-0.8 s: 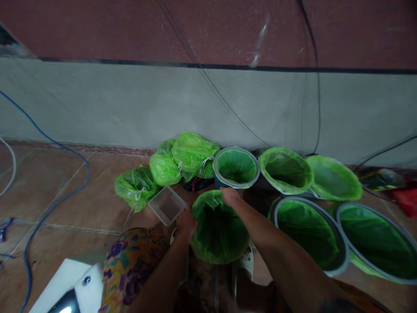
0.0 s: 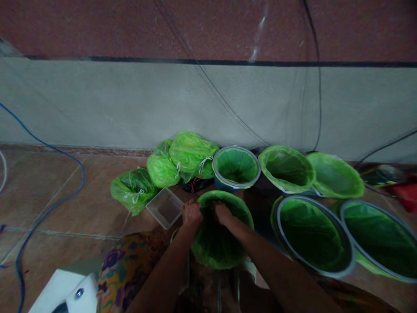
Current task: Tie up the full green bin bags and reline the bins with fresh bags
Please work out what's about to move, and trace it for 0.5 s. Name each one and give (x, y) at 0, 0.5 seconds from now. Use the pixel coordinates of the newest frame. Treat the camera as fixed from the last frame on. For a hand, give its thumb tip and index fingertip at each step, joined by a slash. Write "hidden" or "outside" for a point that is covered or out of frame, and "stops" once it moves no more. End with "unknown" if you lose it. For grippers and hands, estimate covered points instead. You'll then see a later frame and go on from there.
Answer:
left hand: (197, 211)/(202, 210) (204, 202)/(203, 194)
right hand: (216, 214)/(212, 205) (224, 219)/(227, 209)

